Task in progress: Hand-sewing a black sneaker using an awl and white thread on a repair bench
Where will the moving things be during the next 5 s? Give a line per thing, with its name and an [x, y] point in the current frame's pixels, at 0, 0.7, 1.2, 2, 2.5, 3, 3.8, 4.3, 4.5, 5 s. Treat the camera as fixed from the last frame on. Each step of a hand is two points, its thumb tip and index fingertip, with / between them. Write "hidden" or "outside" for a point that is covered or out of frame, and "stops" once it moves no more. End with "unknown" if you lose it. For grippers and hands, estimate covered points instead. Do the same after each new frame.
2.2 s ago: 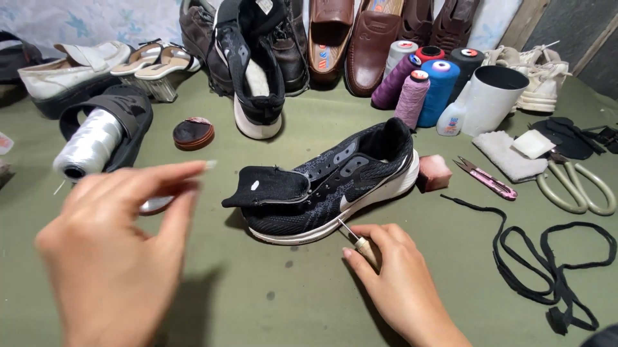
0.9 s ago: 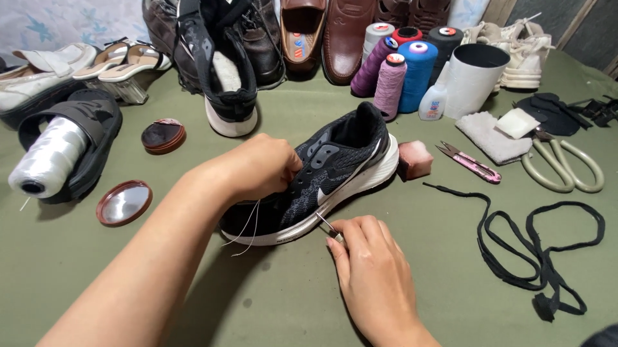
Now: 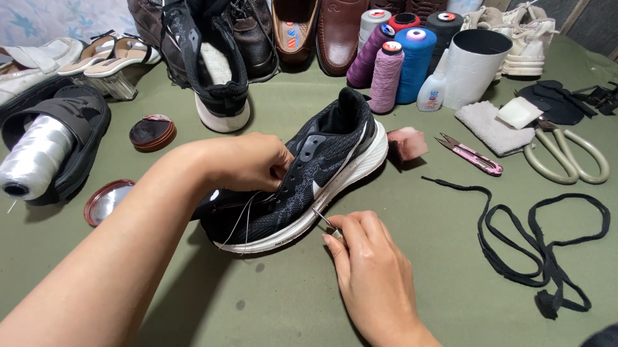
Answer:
length of white thread: [245, 214] [242, 213] [245, 213] [245, 215] [258, 217] [244, 215] [240, 220] stops
left hand: [270, 181]/[266, 179] [276, 177]/[278, 180] [277, 180]/[274, 179] [275, 185]/[280, 189] [282, 183]/[278, 189] [272, 175]/[269, 176] [269, 183]/[272, 184] stops
right hand: [330, 238]/[333, 227] [332, 240]/[331, 227] [333, 239]/[333, 228] [333, 238]/[332, 219] [332, 234]/[335, 199] [328, 231]/[325, 218] stops

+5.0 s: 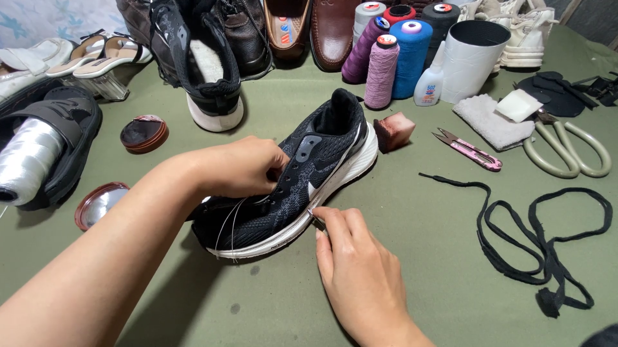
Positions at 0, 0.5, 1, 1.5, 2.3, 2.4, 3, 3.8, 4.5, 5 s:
black sneaker with white sole: [302, 182] [299, 181] [300, 179] [298, 181] [300, 166] [299, 166] [283, 179] stops
wooden-handled awl: [322, 226] [320, 221] hidden hidden [321, 219] [322, 220] [332, 244] [337, 248] [342, 247] [342, 246]
length of white thread: [232, 220] [238, 219] [245, 232] [241, 236] hidden hidden hidden hidden hidden hidden
left hand: [265, 183]/[264, 185] [264, 186]/[269, 196] [264, 178]/[265, 186] [272, 180]/[271, 191] [305, 224]/[282, 212] [302, 222]/[281, 216] [276, 234]/[273, 235] stops
right hand: [319, 237]/[316, 217] [320, 235]/[319, 208] [321, 236]/[319, 199] [320, 238]/[319, 200] [323, 237]/[323, 197] [322, 236]/[323, 197] [323, 243]/[327, 227] [320, 252]/[328, 240] [322, 247]/[319, 239] [328, 250]/[322, 237]

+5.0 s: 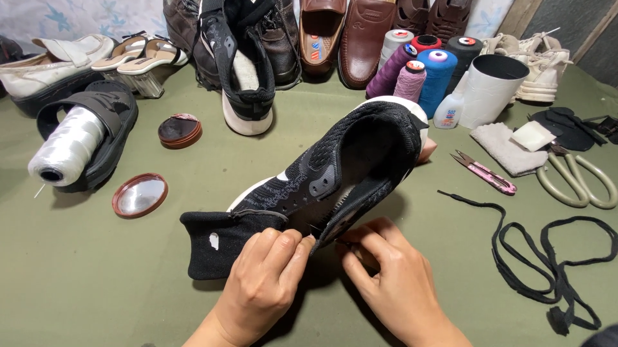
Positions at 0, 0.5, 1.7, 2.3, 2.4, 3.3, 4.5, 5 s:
black sneaker with white sole: [319, 187] [335, 166] [346, 171] stops
wooden-handled awl: [361, 254] [360, 239] [367, 257] [378, 283] [371, 266] [386, 282] [407, 232] [389, 236]
length of white thread: hidden hidden hidden hidden hidden [348, 212] [347, 224] [344, 226]
left hand: [308, 239]/[305, 238] [304, 203]/[304, 216] [338, 204]/[321, 190] [335, 221]/[325, 190] [335, 220]/[325, 187] [335, 214]/[327, 182] [314, 193]/[323, 180] [315, 193]/[322, 183]
right hand: [348, 257]/[343, 244] [342, 240]/[354, 235] [357, 254]/[362, 254] [363, 248]/[367, 251] [359, 253]/[361, 253] [368, 251]/[372, 259] [387, 239]/[383, 233] [375, 241]/[369, 233]

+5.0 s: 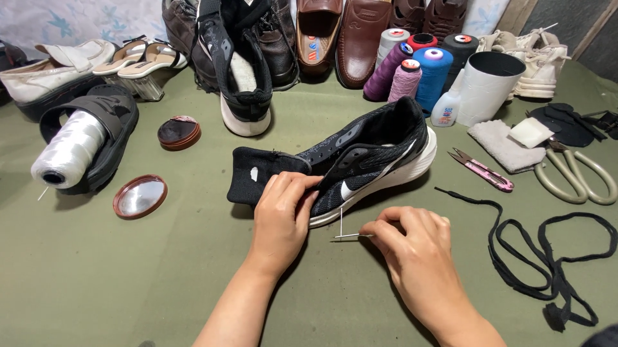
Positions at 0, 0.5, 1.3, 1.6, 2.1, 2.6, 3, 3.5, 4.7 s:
wooden-handled awl: [386, 232] [380, 233] [378, 236] [388, 221] [469, 208] [429, 223] [454, 230] [454, 230] [450, 227]
length of white thread: [342, 224] [300, 195] [294, 199] [290, 197] [380, 264] [375, 258] [356, 230] [345, 240] [342, 269]
left hand: [313, 191]/[320, 181] [305, 196]/[294, 178] [273, 213]/[268, 220] [265, 209]/[259, 218] [260, 206]/[256, 218] [259, 205]/[256, 211] [261, 204]/[259, 208] [301, 247]/[306, 252] [313, 226]/[296, 191]
right hand: [373, 238]/[367, 230] [372, 238]/[366, 232] [375, 238]/[367, 233] [390, 229]/[380, 219] [470, 205]/[467, 193] [423, 224]/[420, 218] [365, 256]/[375, 251] [339, 271]/[325, 271] [433, 231]/[445, 205]

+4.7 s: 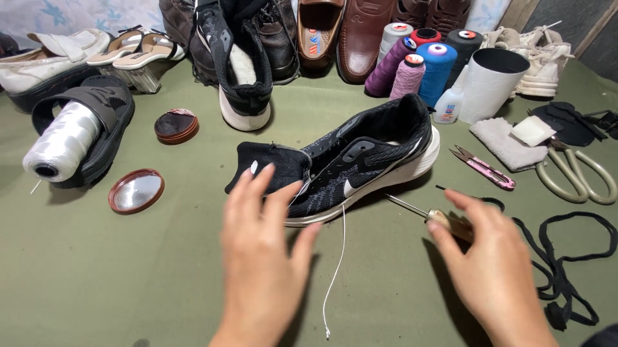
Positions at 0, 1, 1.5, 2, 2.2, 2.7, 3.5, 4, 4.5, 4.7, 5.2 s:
black sneaker with white sole: [340, 169] [343, 167] [342, 167] [341, 166] [340, 165] [332, 160] [330, 157] [332, 160] stops
wooden-handled awl: [447, 223] [402, 241] [399, 241] [388, 235] [382, 228] [353, 211] [355, 205] [348, 209] [347, 210] [346, 211] [348, 215]
length of white thread: [339, 265] [339, 265] [339, 265] [339, 265] [339, 265] [339, 265] [339, 265] [339, 265] [326, 247] [333, 249] [329, 252]
left hand: [310, 222]/[292, 186] [335, 218]/[340, 167] [336, 219]/[339, 166] [335, 219]/[324, 162] [334, 219]/[326, 164] [334, 217]/[329, 164] [331, 216]/[332, 169] [293, 174]/[307, 155] [293, 164]/[299, 169] [291, 163]/[282, 164] [293, 160]/[292, 173]
right hand: [430, 227]/[442, 201] [395, 244]/[392, 229] [391, 244]/[388, 229] [382, 240]/[384, 228] [377, 238]/[380, 225] [371, 225]/[372, 222] [353, 216]/[367, 215] [346, 217]/[350, 212] [344, 219]/[347, 213] stops

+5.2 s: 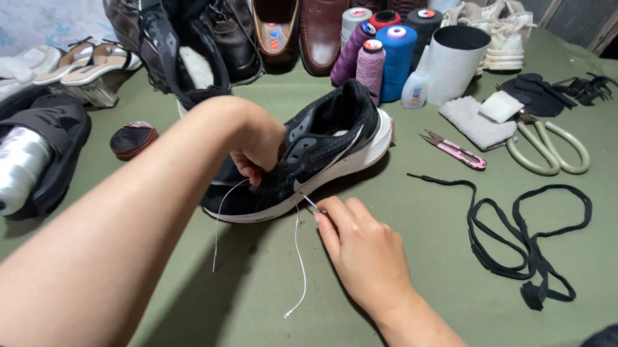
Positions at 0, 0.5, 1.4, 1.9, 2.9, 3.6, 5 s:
black sneaker with white sole: [304, 159] [305, 162] [305, 161] [305, 161] [300, 161] [301, 158] [296, 183]
wooden-handled awl: [322, 213] [328, 222] [329, 221] [329, 222] [331, 223] [353, 236] [346, 253]
length of white thread: [299, 255] [300, 257] [303, 255] [303, 254] [304, 258] [308, 267] [308, 267]
left hand: [262, 161]/[263, 174] [263, 162]/[263, 184] [264, 168]/[267, 187] [264, 167]/[278, 183] [259, 184]/[275, 188] [306, 203]/[293, 197] [281, 202]/[283, 230]
right hand: [318, 220]/[322, 214] [321, 225]/[324, 219] [325, 224]/[324, 218] [326, 224]/[325, 218] [326, 225]/[327, 219] [371, 178]/[334, 198] [329, 245]/[329, 237]

